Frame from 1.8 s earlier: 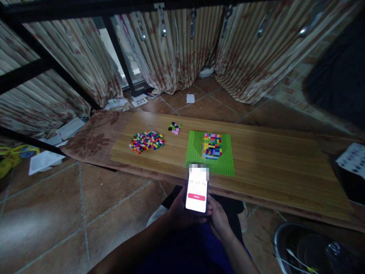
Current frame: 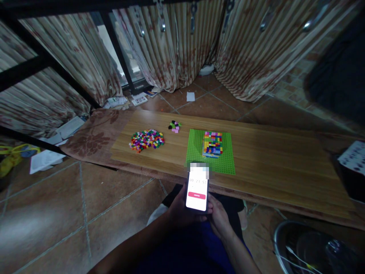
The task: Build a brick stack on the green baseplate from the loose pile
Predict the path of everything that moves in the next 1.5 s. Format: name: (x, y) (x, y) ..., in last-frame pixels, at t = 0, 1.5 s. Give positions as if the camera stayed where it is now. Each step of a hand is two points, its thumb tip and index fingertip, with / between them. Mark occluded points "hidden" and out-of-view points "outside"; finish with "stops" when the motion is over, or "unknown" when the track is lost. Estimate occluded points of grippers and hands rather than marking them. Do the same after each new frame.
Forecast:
right hand: (207, 194)/(204, 201) (198, 197)/(201, 191)

